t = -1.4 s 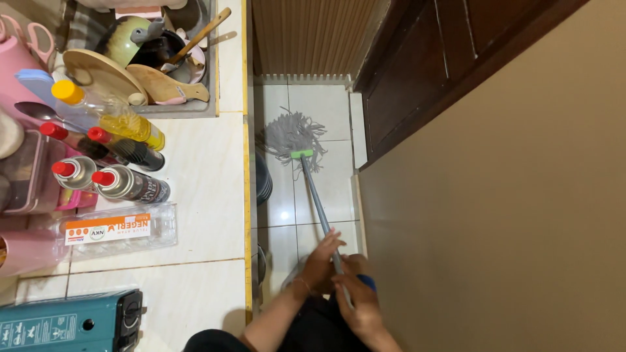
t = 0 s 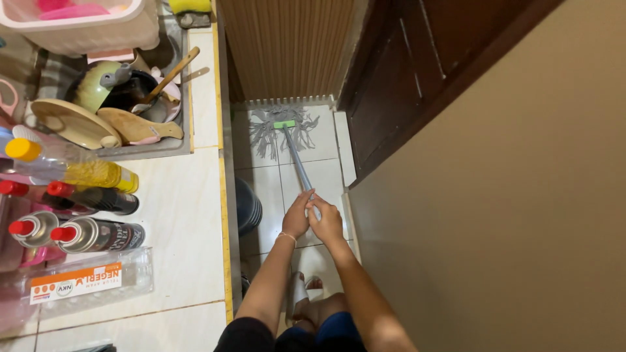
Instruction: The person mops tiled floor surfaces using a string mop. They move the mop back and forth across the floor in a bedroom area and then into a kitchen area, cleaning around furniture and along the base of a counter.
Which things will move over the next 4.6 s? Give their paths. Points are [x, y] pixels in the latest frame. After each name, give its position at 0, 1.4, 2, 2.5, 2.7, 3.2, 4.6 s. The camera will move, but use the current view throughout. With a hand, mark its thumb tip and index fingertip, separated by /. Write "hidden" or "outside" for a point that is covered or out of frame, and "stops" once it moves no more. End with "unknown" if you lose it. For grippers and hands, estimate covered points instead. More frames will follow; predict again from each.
grey string mop with green clamp: [286, 127] [324, 168] [331, 127] [342, 179] [342, 181] [325, 143] [295, 153]
left hand: [312, 213]/[314, 190] [344, 264]/[351, 258] [345, 212]/[347, 190] [364, 279]/[368, 251] [358, 289]/[367, 257] [335, 256]/[322, 229] [365, 218]/[354, 206]
right hand: [308, 208]/[306, 208] [349, 292]/[339, 283] [350, 191]/[348, 187] [382, 310]/[375, 299] [370, 309]/[368, 301] [356, 218]/[352, 213] [361, 231]/[358, 226]

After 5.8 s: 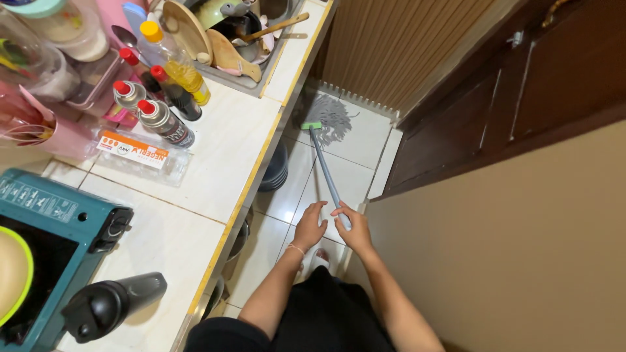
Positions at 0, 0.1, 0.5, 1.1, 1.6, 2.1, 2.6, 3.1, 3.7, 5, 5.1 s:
grey string mop with green clamp: [312, 128] [309, 135] [308, 172] [310, 125] [304, 172] [315, 129] [304, 163] [305, 138] [297, 158] [287, 157] [289, 148]
left hand: [325, 222]/[327, 203] [324, 227]/[326, 204] [324, 257]/[331, 248] [307, 240]/[311, 213] [307, 245]/[309, 228] [301, 248]/[303, 232] [302, 247]/[304, 234] [307, 247]/[309, 233] [297, 253]/[300, 237] [294, 247]/[297, 235] [295, 243]/[301, 233]
right hand: [337, 220]/[332, 215] [333, 229]/[328, 223] [323, 282]/[316, 277] [326, 190]/[323, 186] [314, 287]/[310, 280] [325, 198]/[323, 194] [314, 286]/[312, 279] [309, 215]/[310, 207] [317, 281]/[315, 274] [307, 299]/[303, 290] [310, 277]/[305, 267]

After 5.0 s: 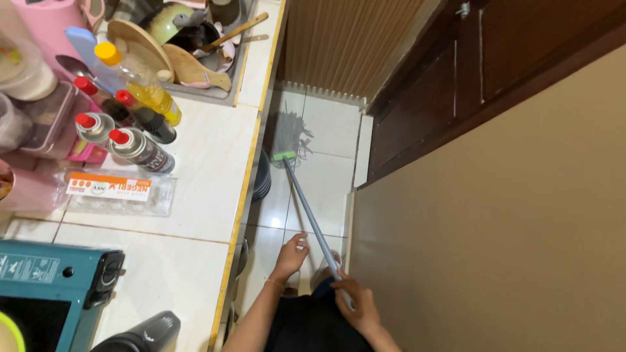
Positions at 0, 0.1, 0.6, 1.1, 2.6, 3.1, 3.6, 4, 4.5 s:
grey string mop with green clamp: [285, 158] [284, 150] [278, 127] [297, 195] [287, 252] [281, 286] [285, 303] [294, 339] outside
left hand: [307, 248]/[306, 236] [307, 243]/[310, 232] [297, 254]/[300, 244] [326, 288]/[327, 282] unknown
right hand: [337, 295]/[331, 287] [333, 272]/[326, 264] [316, 207]/[309, 200] [339, 296]/[332, 289] [315, 309]/[314, 305] outside outside outside outside

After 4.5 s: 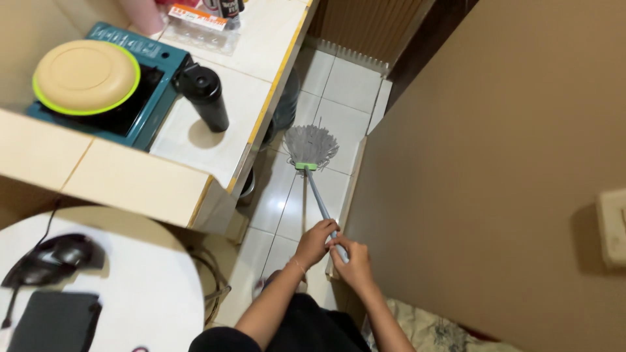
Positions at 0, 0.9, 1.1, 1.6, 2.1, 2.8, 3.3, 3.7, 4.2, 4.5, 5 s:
grey string mop with green clamp: [306, 168] [247, 313] [248, 337] [268, 291] [306, 174] [314, 63] [322, 5] outside [314, 3] [311, 15] outside
left hand: [331, 242]/[338, 232] outside outside outside [299, 263]/[318, 247] [316, 146]/[324, 131] [285, 61]/[276, 40] [286, 57]/[278, 35] stops
right hand: [332, 248]/[328, 244] outside outside outside [304, 275]/[298, 270] [323, 143]/[318, 137] [328, 79]/[324, 74] [325, 48]/[326, 43] [324, 84]/[326, 78] [325, 100]/[326, 91] [323, 61]/[324, 55]

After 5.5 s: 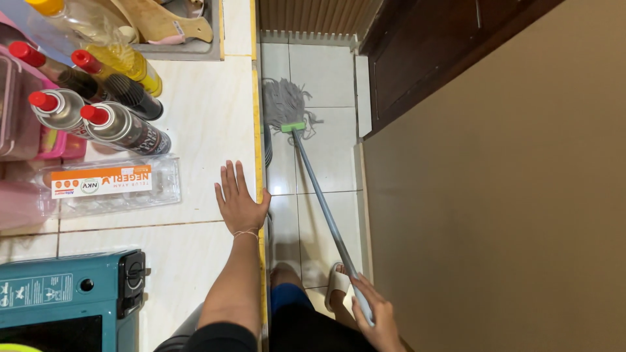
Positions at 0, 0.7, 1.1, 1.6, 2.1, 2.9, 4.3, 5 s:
grey string mop with green clamp: [293, 129] [288, 70] [309, 132] [309, 60] [317, 123] [328, 80] [340, 123] [343, 59]
right hand: [354, 300]/[350, 279] [319, 164]/[319, 152] [352, 302]/[352, 279] [329, 150]/[331, 138] [352, 288]/[352, 266] [344, 189]/[344, 175] [351, 289]/[354, 265] [363, 137]/[364, 126]

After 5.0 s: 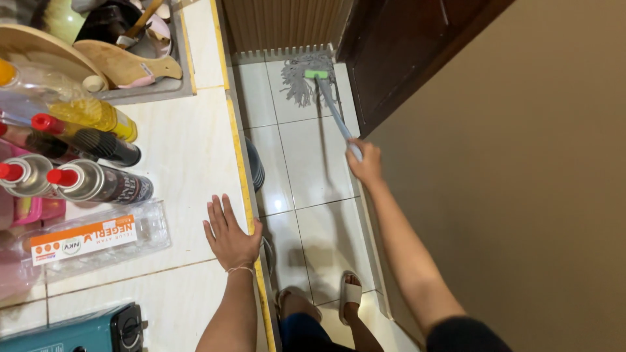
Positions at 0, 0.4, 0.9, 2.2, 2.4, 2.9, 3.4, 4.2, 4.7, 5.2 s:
grey string mop with green clamp: [317, 76] [328, 138] [320, 75] [299, 76] [293, 96] [278, 125] [257, 85] [254, 92] [252, 116] [247, 107]
right hand: [348, 150]/[348, 139] [383, 306]/[381, 284] [361, 171]/[360, 157] [324, 169]/[324, 157] [331, 216]/[330, 202] [365, 276]/[360, 257] [302, 179]/[300, 166] [323, 208]/[318, 192] [322, 251]/[318, 231] [320, 225]/[317, 209]

